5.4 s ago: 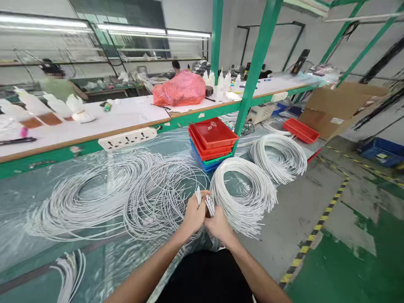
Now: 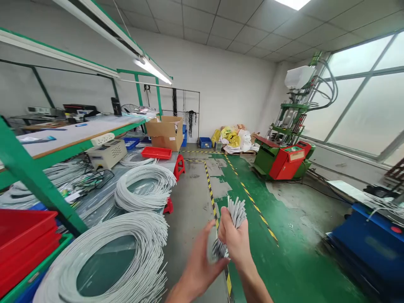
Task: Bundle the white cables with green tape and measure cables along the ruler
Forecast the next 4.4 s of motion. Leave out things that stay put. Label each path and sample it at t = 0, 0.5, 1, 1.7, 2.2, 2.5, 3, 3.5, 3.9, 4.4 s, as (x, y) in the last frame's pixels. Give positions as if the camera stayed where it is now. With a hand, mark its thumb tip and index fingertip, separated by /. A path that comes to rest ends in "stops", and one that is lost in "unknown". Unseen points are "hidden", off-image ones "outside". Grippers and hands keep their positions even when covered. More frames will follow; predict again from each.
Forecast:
bundle of long white cables: (234, 221) (206, 243) (199, 247) (187, 264) (181, 267) (176, 276) (184, 272) (183, 270) stops
left hand: (218, 257)/(214, 230) (202, 267)/(202, 252) outside/(189, 280) (173, 248)/(174, 250) (158, 252)/(167, 233) (164, 239)/(177, 243) (161, 238)/(163, 247) (174, 245)/(173, 247) (167, 244)/(168, 244) (171, 238)/(170, 252)
right hand: (224, 208)/(228, 226) (182, 268)/(189, 269) (174, 261)/(189, 281) (165, 275)/(179, 286) (156, 286)/(173, 294) (152, 297)/outside (159, 292)/(175, 298) (161, 291)/(176, 291) (160, 289)/(174, 293) (160, 290)/(172, 287)

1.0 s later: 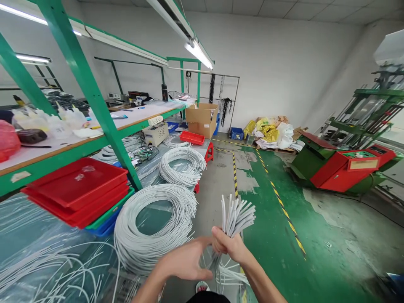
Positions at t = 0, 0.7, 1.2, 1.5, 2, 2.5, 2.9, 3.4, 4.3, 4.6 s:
bundle of long white cables: (234, 224) (224, 234) (219, 234) (215, 240) (222, 239) (221, 237) (219, 237) (220, 236) (222, 239) (222, 242)
left hand: (212, 263)/(220, 247) (214, 217)/(214, 219) (201, 216)/(209, 204) (209, 208)/(217, 214) (205, 206)/(207, 213) (215, 214)/(214, 216) (209, 212)/(210, 212) (213, 208)/(211, 219) (218, 212)/(213, 219) (215, 209)/(215, 216)
right hand: (212, 227)/(222, 248) (205, 235)/(213, 248) (198, 241)/(208, 252) (195, 247)/(205, 257) (201, 246)/(210, 256) (203, 246)/(211, 251) (201, 244)/(209, 252) (201, 245)/(207, 247) (204, 249)/(213, 253) (205, 252)/(211, 250)

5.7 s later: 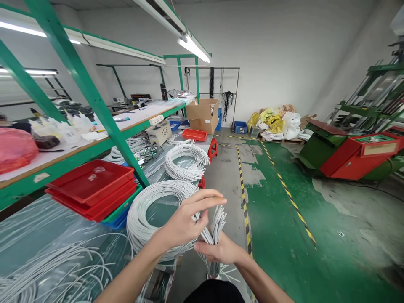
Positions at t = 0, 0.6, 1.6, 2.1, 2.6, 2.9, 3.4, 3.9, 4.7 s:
left hand: (205, 210)/(227, 203) (204, 210)/(211, 206) (207, 208)/(210, 207) (203, 211)/(218, 214) (211, 216)/(216, 216) (209, 216)/(212, 215) (203, 214)/(225, 206) (205, 215)/(217, 207) (206, 211)/(226, 212)
right hand: (195, 247)/(204, 245) (195, 246)/(205, 244) (193, 246)/(204, 245) (194, 246)/(203, 243) (194, 244)/(203, 238) (195, 244)/(203, 235) (193, 246)/(202, 239) stops

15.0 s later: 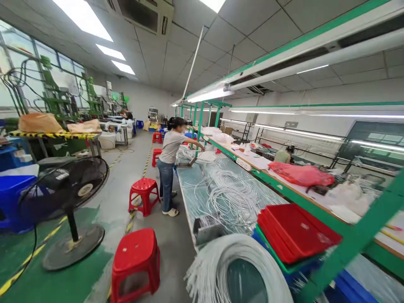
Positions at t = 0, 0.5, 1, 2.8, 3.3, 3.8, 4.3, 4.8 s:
thick coil of white cables: (187, 155) (187, 155) (187, 155) (187, 155) (187, 155) (187, 155) (192, 141) (196, 151)

